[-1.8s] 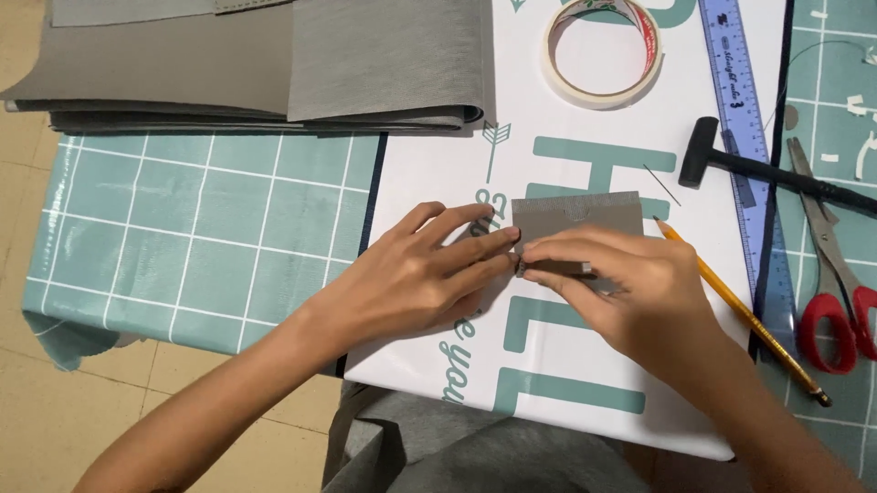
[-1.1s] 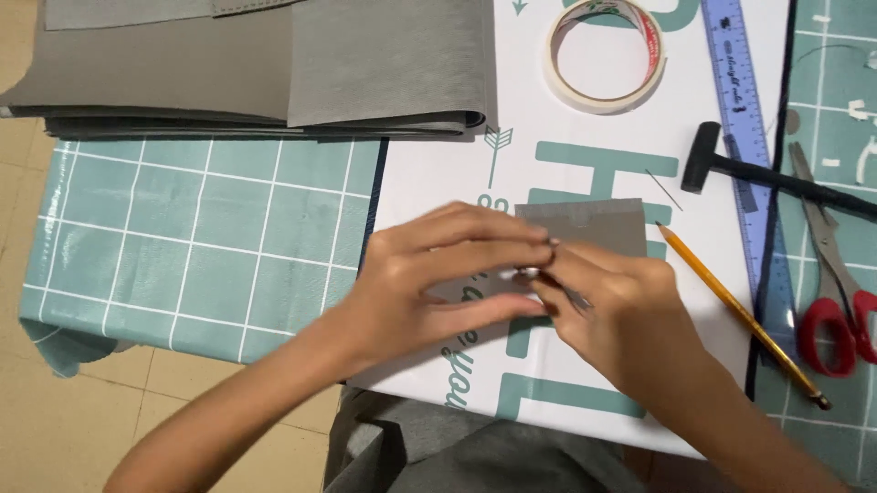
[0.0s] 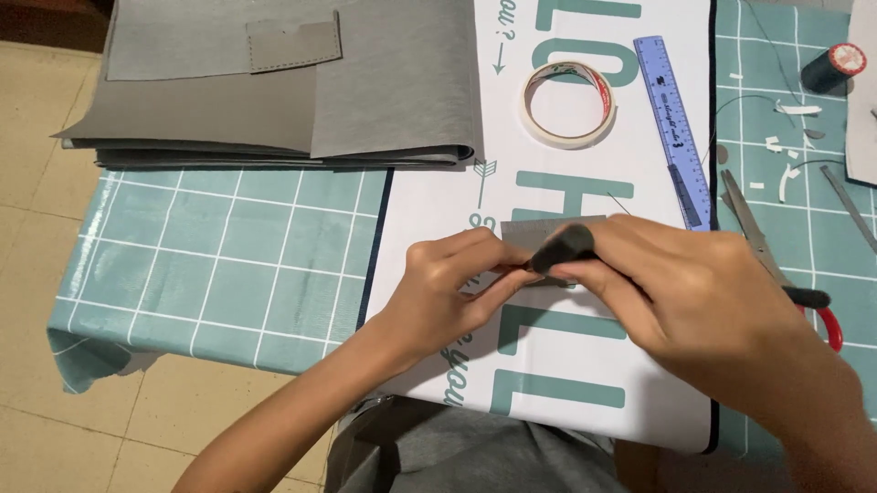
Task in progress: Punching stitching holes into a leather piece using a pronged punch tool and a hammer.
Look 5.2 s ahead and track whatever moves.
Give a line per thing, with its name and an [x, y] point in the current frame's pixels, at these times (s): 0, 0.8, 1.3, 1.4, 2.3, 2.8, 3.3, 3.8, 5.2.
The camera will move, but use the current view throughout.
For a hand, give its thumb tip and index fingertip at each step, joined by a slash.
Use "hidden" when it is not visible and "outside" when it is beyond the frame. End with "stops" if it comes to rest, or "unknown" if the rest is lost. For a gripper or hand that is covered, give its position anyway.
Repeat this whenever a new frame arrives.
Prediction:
black hammer: [658, 270] [646, 255] [655, 252] [656, 248] [668, 236] [678, 237] [639, 260] [664, 225] [654, 180]
metal pronged punch: [537, 268] [528, 265] [516, 266] [521, 264] [523, 263] [523, 262] [522, 257] [505, 261] [525, 262]
left hand: [534, 275]/[532, 267] [528, 275]/[519, 264] [527, 275]/[516, 263] [530, 277]/[522, 264] [529, 274]/[520, 264] [530, 274]/[516, 267] [532, 272]/[517, 263] [512, 261]/[501, 267] [527, 269]/[518, 265]
right hand: [569, 269]/[582, 274] [551, 262]/[548, 207] [529, 266]/[538, 242] [544, 260]/[539, 236] [537, 252]/[548, 242] [557, 248]/[568, 262] [601, 247]/[597, 262] [519, 272]/[535, 278] [545, 222]/[590, 256]

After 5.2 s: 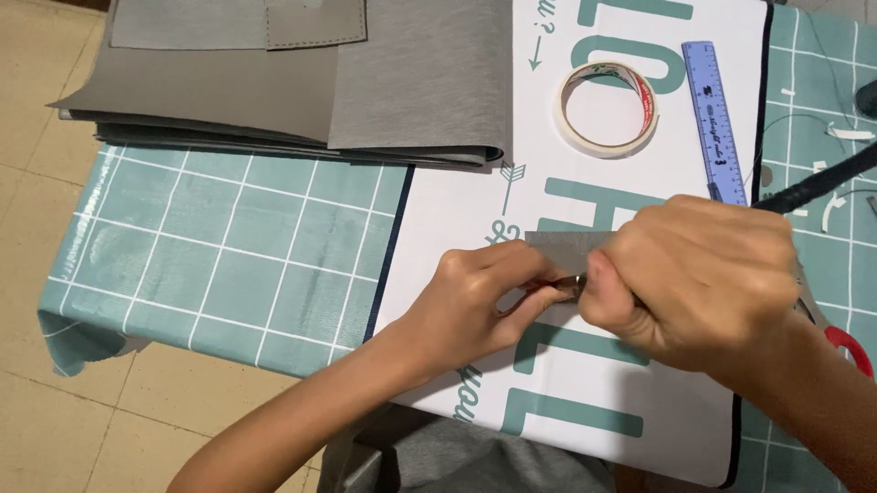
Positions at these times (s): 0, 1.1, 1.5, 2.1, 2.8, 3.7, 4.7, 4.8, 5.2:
black hammer: [740, 219] [805, 191] [829, 190] [767, 197] [830, 181] [714, 207] [683, 193] stops
metal pronged punch: [562, 285] [561, 279] [559, 280] [559, 281] [559, 276] [564, 279] [586, 282] stops
left hand: [564, 292]/[554, 288] [565, 292]/[548, 288] [566, 293]/[551, 283] [562, 290]/[549, 285] [561, 287]/[544, 283] [564, 299]/[558, 278] [535, 306]/[538, 242] [536, 307]/[534, 254] [531, 311]/[518, 286]
right hand: [605, 254]/[644, 291] [600, 256]/[624, 293] [663, 238]/[683, 292] [625, 255]/[666, 302] [610, 268]/[599, 296] [617, 213]/[629, 202] [548, 287]/[548, 280] [549, 287]/[549, 280] [545, 294]/[550, 279]

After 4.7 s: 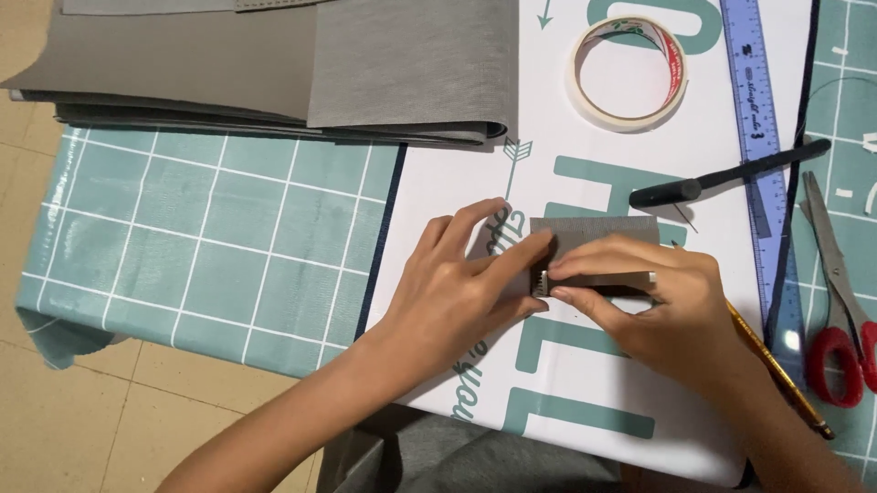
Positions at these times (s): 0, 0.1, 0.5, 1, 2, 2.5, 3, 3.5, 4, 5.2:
metal pronged punch: [598, 281] [599, 278] [595, 282] [619, 265] [771, 252] [586, 262] [580, 260] [620, 269] [604, 261] [594, 263]
small gray leather piece: [593, 253] [593, 252] [594, 252] [597, 253] [657, 246] [579, 233] [577, 231] stops
left hand: [540, 302]/[544, 235] [541, 304]/[539, 248] [535, 312]/[520, 284] [512, 306]/[530, 276] [664, 351]/[698, 284] [505, 324]/[516, 295] [522, 346]/[527, 286] [506, 323]/[529, 282] stops
right hand: [554, 285]/[554, 278] [555, 285]/[555, 277] [551, 294]/[557, 277] [574, 277]/[575, 267] [776, 259]/[768, 241] [545, 279]/[554, 263] [546, 279]/[554, 261] [572, 282]/[563, 274] [558, 266]/[558, 258] [553, 269]/[547, 265]

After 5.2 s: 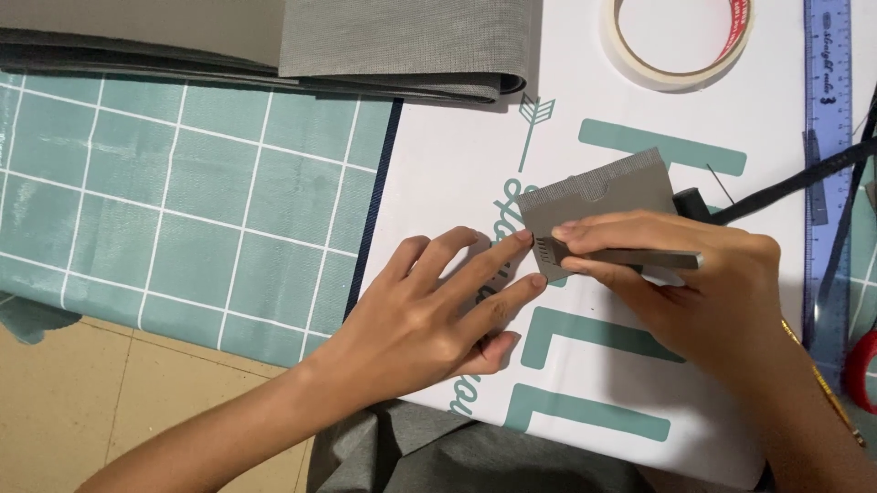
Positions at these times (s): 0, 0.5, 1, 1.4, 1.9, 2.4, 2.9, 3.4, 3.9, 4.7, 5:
metal pronged punch: [622, 256] [610, 248] [613, 248] [612, 251] [610, 248] [612, 255] [603, 254] [598, 257] [601, 259] [588, 260] [565, 267]
left hand: [511, 319]/[535, 276] [505, 321]/[527, 277] [502, 306]/[520, 264] [509, 303]/[526, 251] [480, 280]/[483, 250] [511, 274]/[526, 242] [500, 277]/[523, 241] [480, 221]/[507, 201] [485, 277]/[520, 238] [566, 297]/[577, 223] [570, 282]/[573, 255]
right hand: [572, 260]/[564, 254] [564, 259]/[560, 245] [564, 261]/[558, 250] [561, 261]/[555, 250] [559, 258]/[556, 251] [561, 264]/[563, 247] [559, 266]/[559, 252] [557, 268]/[556, 254] [558, 271]/[556, 249] [536, 284]/[566, 241] [627, 244]/[627, 180]

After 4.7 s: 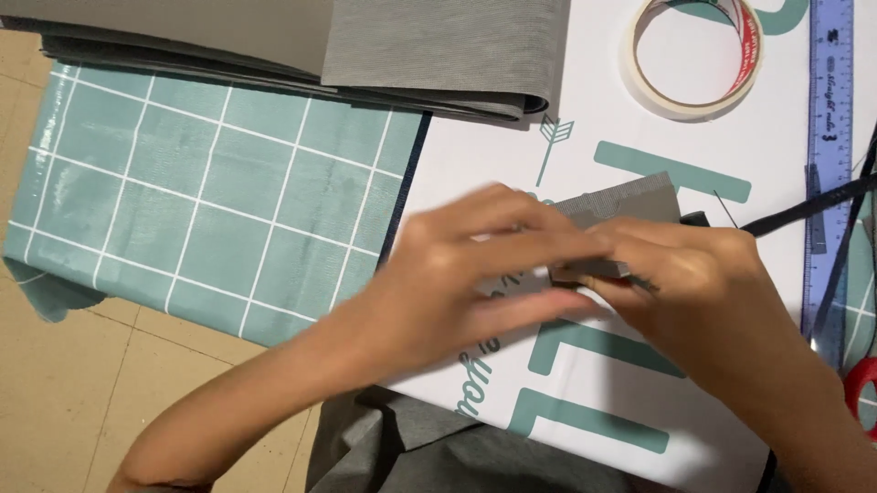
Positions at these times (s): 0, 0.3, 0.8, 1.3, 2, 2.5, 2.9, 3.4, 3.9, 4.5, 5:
black hammer: [781, 216] [781, 216] [781, 216] [786, 224] [789, 220] [755, 267] [772, 281] [784, 259] [851, 260] [818, 251] [863, 285]
metal pronged punch: [603, 271] [585, 274] [597, 274] [586, 276] [585, 274] [573, 277] [579, 267] [581, 267] [573, 264] [568, 257] [576, 274]
left hand: [586, 301]/[600, 233] [589, 287]/[594, 263] [584, 284]/[571, 278] [575, 280]/[566, 277] [577, 282]/[570, 277] [570, 282]/[562, 277] [576, 280]/[559, 275] [568, 276]/[552, 276] [565, 271]/[550, 277] [564, 276]/[555, 269] [567, 276]/[549, 280]
right hand: [552, 291]/[583, 251] [640, 259]/[643, 199] [675, 263]/[694, 178] [696, 264]/[713, 230] [750, 254]/[733, 227] [723, 289]/[661, 188] [666, 286]/[669, 230] [686, 254]/[697, 204] [641, 253]/[652, 275] [737, 260]/[712, 303] [674, 254]/[699, 293]

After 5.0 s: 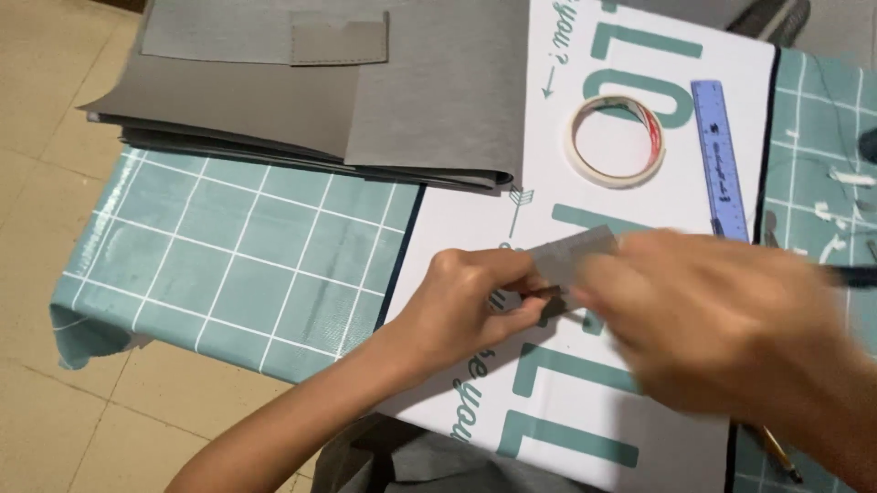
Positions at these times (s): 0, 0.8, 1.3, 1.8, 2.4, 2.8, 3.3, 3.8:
black hammer: [726, 281] [727, 278] [668, 265] [676, 266] stops
metal pronged punch: [544, 293] [549, 288] [572, 290] [569, 278] [577, 274] stops
small gray leather piece: [566, 271] [566, 271] [566, 271] [567, 258] stops
left hand: [538, 296]/[524, 298] [540, 300]/[526, 301] [539, 303]/[546, 268] [516, 341]/[513, 300] [514, 363]/[526, 300] [511, 362]/[525, 302] [512, 372]/[526, 303] [515, 374]/[525, 300]
right hand: [601, 264]/[622, 291] [657, 269]/[660, 303] [570, 303]/[574, 238] [535, 295]/[532, 276] [542, 292]/[540, 280] [544, 287]/[544, 268] [537, 280]/[541, 260] [535, 280]/[542, 262]

